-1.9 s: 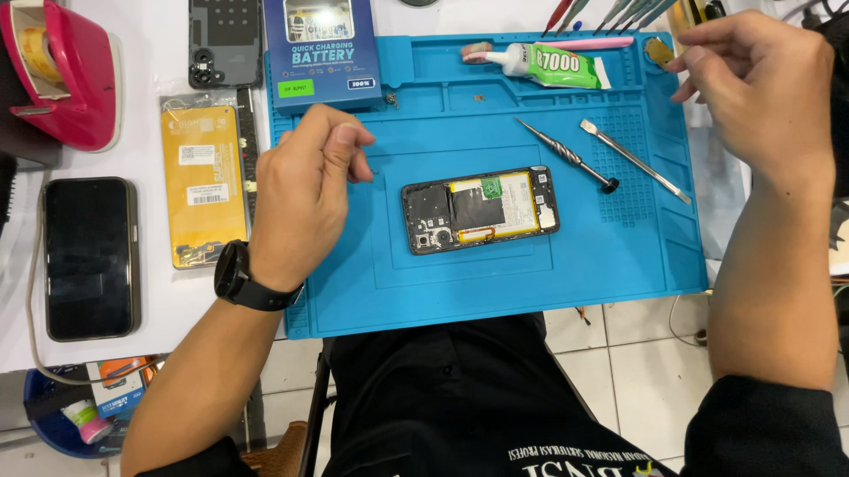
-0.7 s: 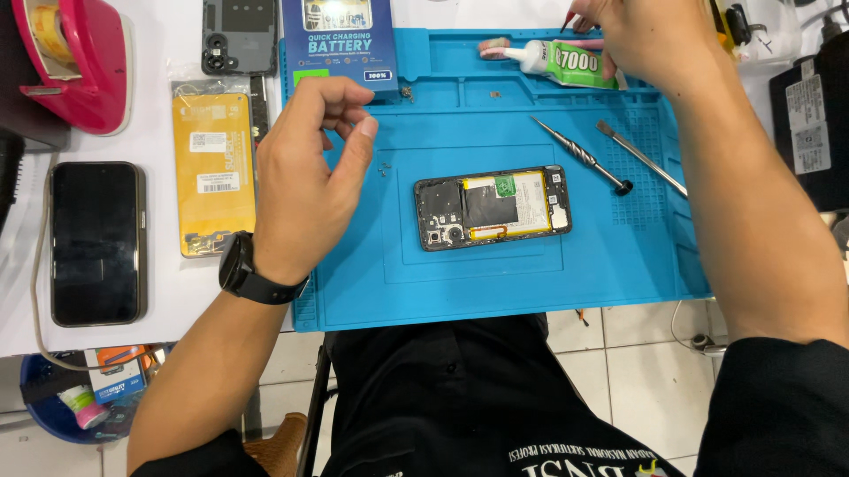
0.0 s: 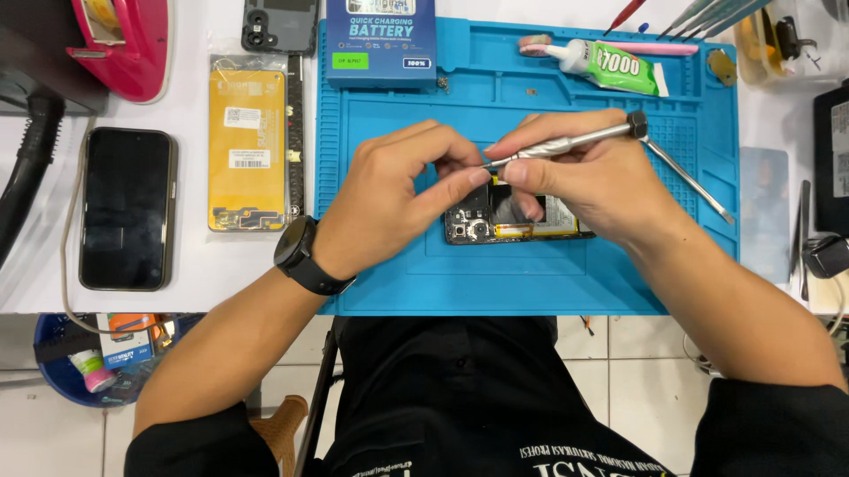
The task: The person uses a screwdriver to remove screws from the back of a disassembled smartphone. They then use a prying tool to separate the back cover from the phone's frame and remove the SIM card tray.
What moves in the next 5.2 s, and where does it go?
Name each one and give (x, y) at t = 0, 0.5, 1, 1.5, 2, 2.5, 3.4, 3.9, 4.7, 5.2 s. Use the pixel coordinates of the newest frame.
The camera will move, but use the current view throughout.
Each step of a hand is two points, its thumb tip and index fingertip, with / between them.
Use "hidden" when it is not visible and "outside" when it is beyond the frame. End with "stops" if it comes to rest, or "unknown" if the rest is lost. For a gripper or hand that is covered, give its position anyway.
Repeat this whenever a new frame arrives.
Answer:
silver precision screwdriver: (564, 143) (507, 185) (497, 187) (499, 185) (499, 178) (499, 180) (519, 165) (491, 201) (500, 175) (580, 111)
left hand: (481, 172)/(472, 180) (462, 192)/(448, 192) (439, 146)/(435, 144) (435, 145)/(437, 146) (432, 147)/(439, 148) (422, 151)/(438, 157) (427, 136)/(425, 149) (409, 139)/(416, 137) (463, 167)/(450, 170) (424, 159)/(424, 153)
right hand: (506, 170)/(491, 152) (512, 192)/(501, 179) (502, 191)/(494, 178) (501, 190)/(497, 180) (495, 178)/(494, 172) (497, 181)/(490, 176) (525, 169)/(520, 157) (495, 202)/(493, 197) (505, 182)/(505, 169) (584, 114)/(591, 101)

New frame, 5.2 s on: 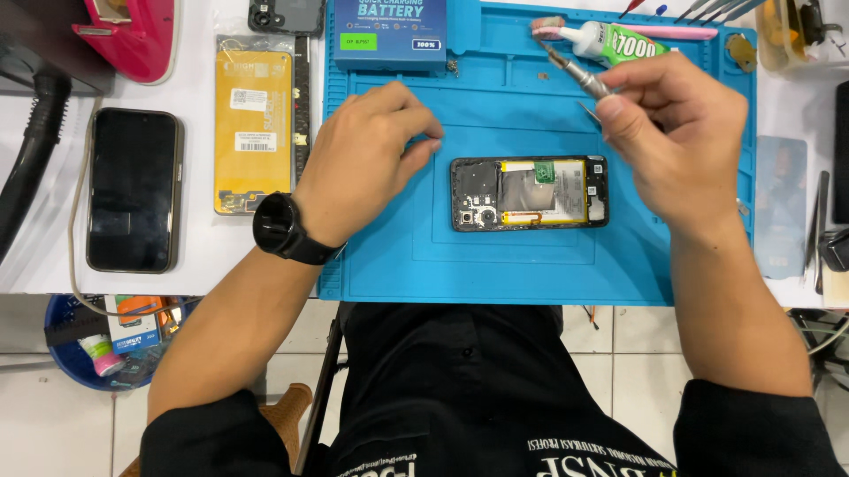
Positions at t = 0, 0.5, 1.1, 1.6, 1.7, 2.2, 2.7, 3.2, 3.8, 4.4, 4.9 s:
silver precision screwdriver: (597, 89) (617, 94) (715, 93) (701, 108) (699, 109) (689, 108) (685, 114) stops
black-and-silver spiral-grip screwdriver: (593, 117) (593, 117) (593, 117) (593, 117) (593, 117) (593, 117) (593, 117) (630, 139) (570, 223) (520, 218) (503, 220)
left hand: (432, 143)/(433, 138) (439, 148)/(419, 145) (458, 198)/(466, 163) (456, 204)/(466, 163) (456, 205)/(467, 163) (460, 206)/(466, 166) (457, 206)/(462, 166) (457, 216)/(464, 165) (451, 211)/(468, 169) (443, 198)/(469, 162) (444, 199)/(467, 164)
right hand: (598, 97)/(606, 84) (621, 104)/(619, 87) (714, 103)/(718, 83) (692, 116)/(700, 104) (688, 117)/(696, 105) (682, 104)/(698, 88) (640, 162)/(653, 136) (648, 157)/(651, 141) (590, 229)/(585, 215) (540, 225)/(531, 214) (525, 236)/(519, 216)

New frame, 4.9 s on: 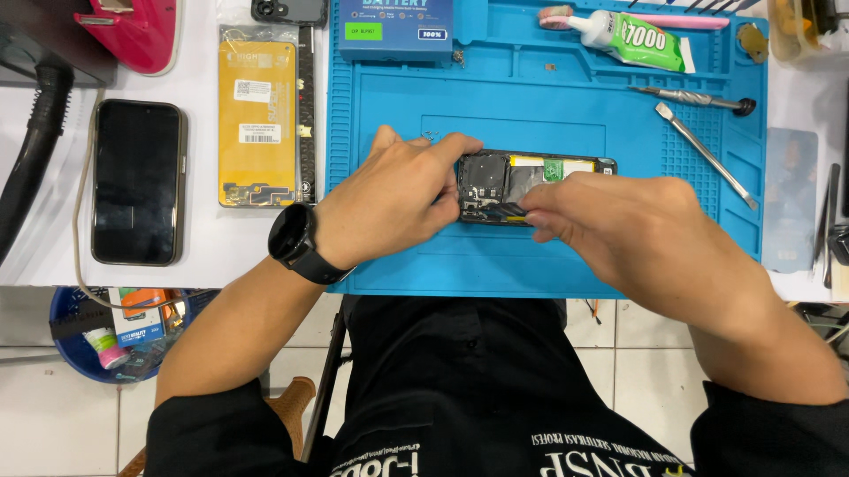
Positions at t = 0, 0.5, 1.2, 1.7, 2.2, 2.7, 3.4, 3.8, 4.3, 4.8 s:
opened smartphone with exposed battery: (536, 189) (537, 185) hidden hidden hidden (483, 211) (480, 212) hidden hidden hidden
left hand: (451, 190)/(475, 154) (448, 191)/(475, 155) (449, 225)/(475, 166) (453, 214)/(472, 180) (459, 216)/(451, 197) (449, 226)/(455, 200) (450, 227)/(457, 185) (452, 219)/(457, 198) (452, 220)/(460, 206) (451, 223)/(469, 184)
right hand: (535, 227)/(529, 207) (519, 227)/(481, 242) (510, 197)/(503, 216) (431, 230)/(508, 202) (463, 219)/(470, 198) (531, 191)/(486, 217) (500, 179)/(531, 196) (486, 212)/(462, 217) (504, 197)/(482, 220) (542, 197)/(475, 217)

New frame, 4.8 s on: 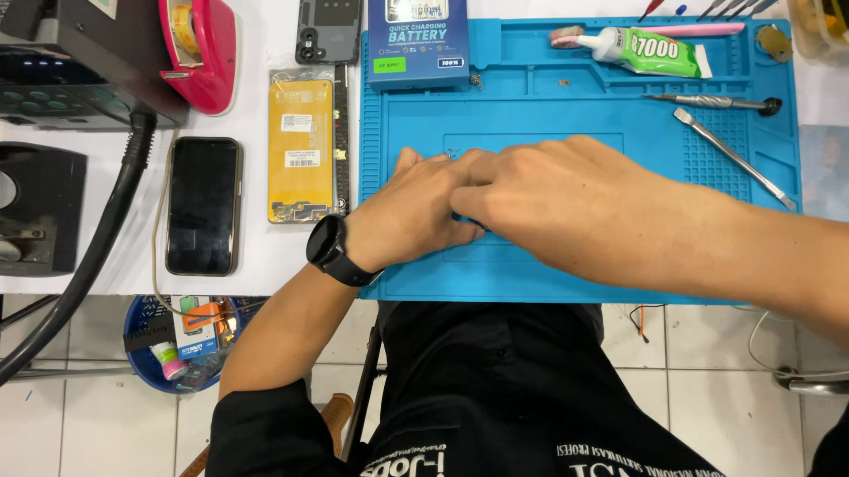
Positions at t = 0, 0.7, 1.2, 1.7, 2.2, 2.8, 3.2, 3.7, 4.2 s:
black-and-silver spiral-grip screwdriver: hidden hidden (554, 205) (555, 201) (555, 196) (573, 164) (618, 141) (587, 168) (558, 202)
opened smartphone with exposed battery: hidden (502, 220) (550, 197) (552, 198) stops
left hand: (473, 230)/(488, 193) (476, 231)/(488, 196) (479, 233)/(500, 169) (482, 235)/(503, 167) (479, 229)/(496, 173) (487, 168)/(482, 174) (443, 145)/(414, 189) (412, 361)/(417, 348) (476, 224)/(484, 204)
right hand: (554, 200)/(493, 221) (552, 200)/(523, 218) (542, 211)/(551, 200) (544, 201)/(556, 198) (551, 192)/(558, 194) (581, 154)/(584, 158) (629, 128)/(635, 138) (590, 159)/(602, 162) (549, 199)/(565, 196)

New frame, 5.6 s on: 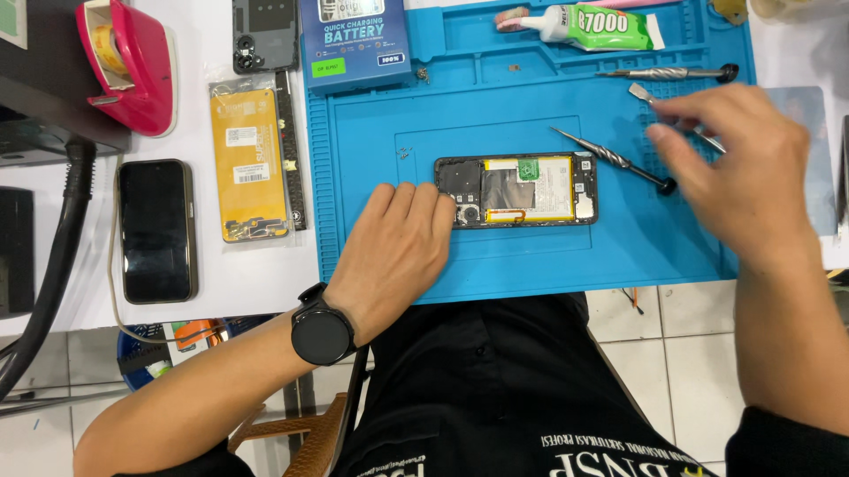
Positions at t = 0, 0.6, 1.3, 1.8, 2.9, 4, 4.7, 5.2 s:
black-and-silver spiral-grip screwdriver: (614, 159) (614, 159) (614, 159) (626, 154) (607, 181) (587, 177) stops
opened smartphone with exposed battery: (516, 189) (516, 189) (516, 189) (513, 193) (469, 215) stops
left hand: (420, 210)/(428, 236) (384, 161)/(390, 170) (443, 184)/(434, 137) (505, 234)/(513, 156) (488, 173)/(495, 171) (483, 157)/(498, 168) (483, 158)/(497, 169) (480, 168)/(500, 172)
right hand: (653, 127)/(658, 110) (563, 172)/(567, 147) (623, 184)/(632, 161) (647, 168)/(646, 151) (622, 177)/(631, 182) (597, 174)/(601, 175) stops

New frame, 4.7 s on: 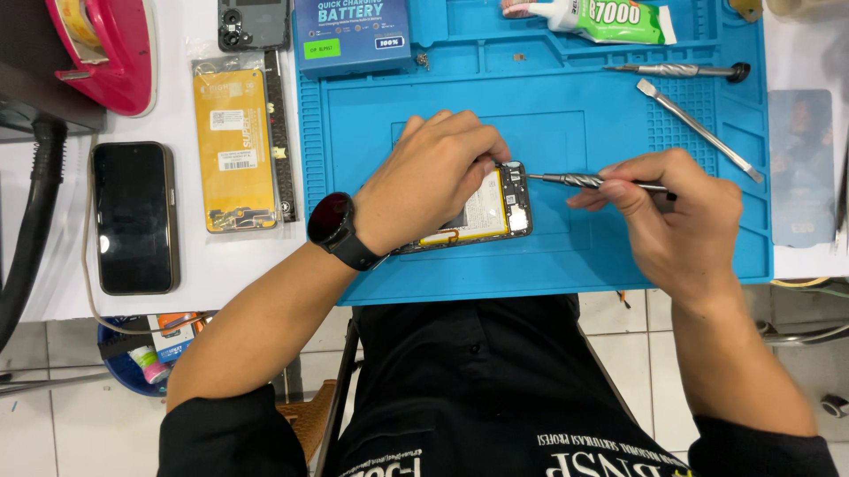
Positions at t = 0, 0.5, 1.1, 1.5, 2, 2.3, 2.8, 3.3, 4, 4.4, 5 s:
black-and-silver spiral-grip screwdriver: (597, 183) (593, 184) (553, 182) (526, 181) (534, 178) (540, 172) (550, 165) (560, 158) (573, 164) (558, 172) (536, 183)
opened smartphone with exposed battery: (471, 213) (465, 215) (460, 217) (454, 221) (451, 222) (452, 221) (451, 222) (454, 226) (436, 221) stops
left hand: (486, 153)/(500, 165) (483, 164)/(503, 169) (484, 168)/(502, 170) (479, 167)/(490, 172) (481, 169)/(496, 170) (478, 169)/(498, 169) (482, 166)/(499, 169) (496, 190)/(507, 174) (497, 166)/(504, 182) (493, 151)/(491, 164) (372, 130)/(392, 137)
right hand: (607, 179)/(612, 183) (601, 180)/(608, 184) (526, 176)/(611, 175) (552, 175)/(541, 192) (560, 195)/(570, 188) (568, 193)/(541, 165) (533, 191)/(552, 153) (550, 177)/(560, 144) (563, 183)/(571, 160) (533, 187)/(564, 160) (545, 181)/(563, 158)

